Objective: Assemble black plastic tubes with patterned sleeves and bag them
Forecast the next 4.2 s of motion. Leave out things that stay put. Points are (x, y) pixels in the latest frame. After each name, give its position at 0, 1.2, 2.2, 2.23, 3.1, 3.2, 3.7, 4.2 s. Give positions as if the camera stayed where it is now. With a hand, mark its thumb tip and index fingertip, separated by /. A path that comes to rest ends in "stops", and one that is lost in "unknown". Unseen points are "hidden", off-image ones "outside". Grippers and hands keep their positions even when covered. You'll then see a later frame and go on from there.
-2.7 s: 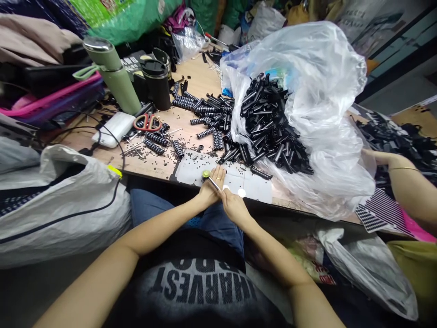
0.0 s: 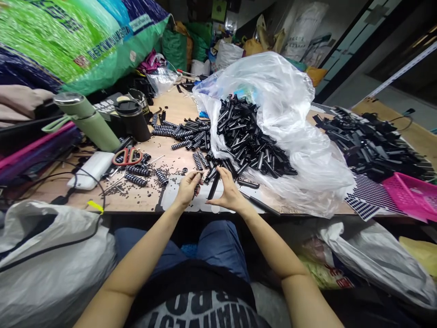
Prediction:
small mallet with yellow-green head: (258, 202) (258, 202) (258, 202) (258, 202) (258, 202) (250, 198) (237, 201) (206, 214)
patterned sleeve piece: (197, 185) (203, 194) (204, 199) (204, 199) (215, 194) (213, 195) (211, 196) hidden
black plastic tube: (214, 186) (219, 199) (209, 199) (209, 199) (219, 192) (218, 194) (216, 195) hidden
left hand: (203, 175)/(204, 174) (208, 177)/(211, 175) (208, 182)/(209, 187) (208, 182)/(210, 187) (215, 199)/(220, 190) (213, 199)/(218, 192) (213, 200)/(217, 192) (224, 211)/(220, 192)
right hand: (206, 202)/(216, 165) (212, 221)/(220, 180) (203, 225)/(210, 179) (203, 225)/(209, 180) (233, 203)/(240, 190) (246, 200)/(252, 198) (243, 212)/(244, 220) (219, 221)/(221, 225)

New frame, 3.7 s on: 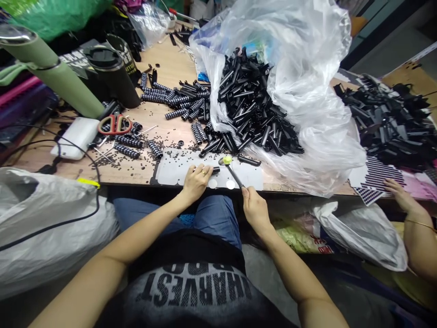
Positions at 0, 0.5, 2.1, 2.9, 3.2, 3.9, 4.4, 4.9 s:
small mallet with yellow-green head: (236, 178) (201, 190) (246, 174) stops
patterned sleeve piece: hidden hidden (176, 110) (184, 152) (192, 157) (195, 153) (190, 162) (203, 166)
black plastic tube: hidden hidden hidden hidden (204, 152) (209, 166) (197, 172) (197, 171)
left hand: (210, 175)/(215, 167) (221, 186)/(218, 167) (183, 110)/(181, 106) (196, 140)/(195, 141) (203, 144)/(203, 149) (201, 153)/(205, 153) (192, 153)/(200, 152) (208, 167)/(207, 166)
right hand: (242, 188)/(241, 196) (216, 196)/(218, 199) (229, 121)/(230, 115) (242, 123)/(238, 118) (202, 172)/(200, 159) (204, 177)/(212, 145) (193, 186)/(201, 151) unknown

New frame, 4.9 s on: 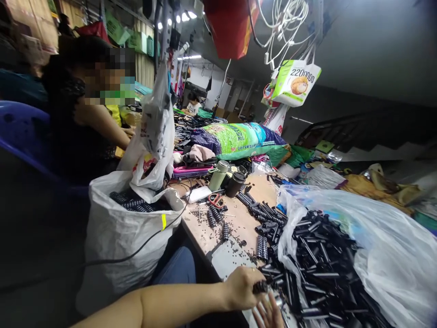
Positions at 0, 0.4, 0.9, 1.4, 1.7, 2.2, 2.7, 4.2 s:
patterned sleeve piece: (259, 287) (260, 262) (261, 264) (262, 295) (263, 310) (265, 295) (257, 289) (249, 296)
black plastic tube: (256, 287) (260, 286) (267, 281) (262, 327) outside (278, 311) (264, 293) (256, 303)
left hand: (264, 294)/(262, 292) (275, 274)/(270, 272) (277, 276)/(267, 274) (279, 322)/(263, 306) outside/(263, 320) (279, 284)/(279, 287) (272, 276)/(269, 282) (245, 291)/(254, 291)

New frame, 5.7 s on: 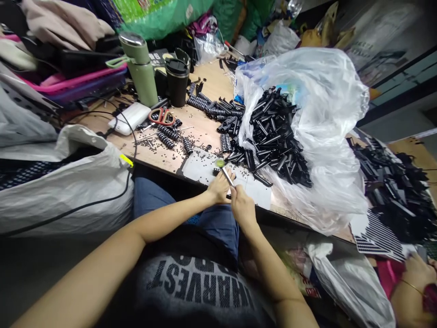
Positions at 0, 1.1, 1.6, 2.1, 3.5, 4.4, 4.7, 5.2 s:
small mallet with yellow-green head: (228, 179) (258, 186) (261, 183) (259, 182) (271, 185) stops
bunch of patterned sleeve pieces: (205, 105) (205, 105) (205, 105) (218, 110) (225, 138) stops
patterned sleeve piece: hidden hidden hidden hidden hidden (217, 159) (220, 166) (214, 172)
black plastic tube: hidden hidden hidden hidden hidden (235, 159) (234, 166) (226, 187)
left hand: (234, 198)/(233, 173) (196, 108)/(194, 101) (211, 92)/(202, 82) (217, 104)/(211, 98) (217, 136)/(212, 134) (229, 164)/(221, 165) (226, 170)/(221, 170) (216, 173)/(215, 170)
right hand: (233, 189)/(233, 192) (259, 191)/(262, 189) (259, 193)/(264, 185) (259, 193)/(262, 185) (259, 173)/(261, 169) (223, 173)/(242, 149) (224, 174)/(243, 152) (219, 197)/(230, 172)

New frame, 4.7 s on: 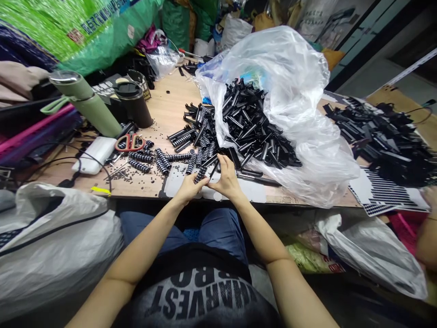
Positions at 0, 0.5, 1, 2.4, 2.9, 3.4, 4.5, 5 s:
small mallet with yellow-green head: (255, 179) (255, 179) (255, 179) (255, 179) (255, 179) (255, 179) (230, 184) (227, 184)
patterned sleeve piece: (200, 175) (196, 183) (204, 172) (210, 184) (213, 172) (218, 183) (202, 184) (200, 181)
black plastic tube: (213, 170) (215, 193) (217, 191) (212, 187) (218, 184) (222, 182) (199, 184) (198, 181)
left hand: (207, 177)/(204, 178) (198, 183)/(198, 180) (209, 173)/(208, 166) (210, 162)/(216, 172) (217, 170)/(221, 168) (215, 186)/(222, 180) (230, 198)/(218, 176) (216, 183)/(217, 176)
right hand: (207, 182)/(218, 154) (212, 205)/(215, 176) (215, 201)/(216, 175) (206, 197)/(212, 165) (212, 188)/(220, 164) unknown

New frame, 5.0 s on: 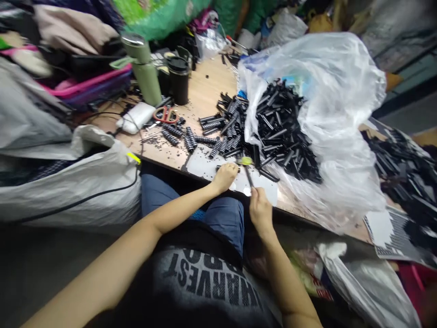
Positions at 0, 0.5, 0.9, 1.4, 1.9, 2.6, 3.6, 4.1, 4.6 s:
small mallet with yellow-green head: (249, 178) (262, 183) (262, 187) (271, 197) stops
patterned sleeve piece: hidden hidden hidden (211, 133) (209, 150) (209, 148) hidden hidden hidden
black plastic tube: hidden hidden hidden hidden hidden hidden (249, 147) (242, 146) (241, 163)
left hand: (235, 175)/(237, 169) (129, 123)/(116, 117) (211, 124)/(209, 123) (219, 131)/(217, 130) (216, 145)/(214, 139) (215, 151)/(214, 144) unknown
right hand: (252, 190)/(249, 195) (265, 190)/(266, 192) (265, 191)/(268, 191) (258, 175)/(261, 171) (237, 152)/(238, 148) (219, 146)/(218, 142) (245, 156)/(250, 143) (236, 159)/(253, 136) (235, 175)/(251, 149)

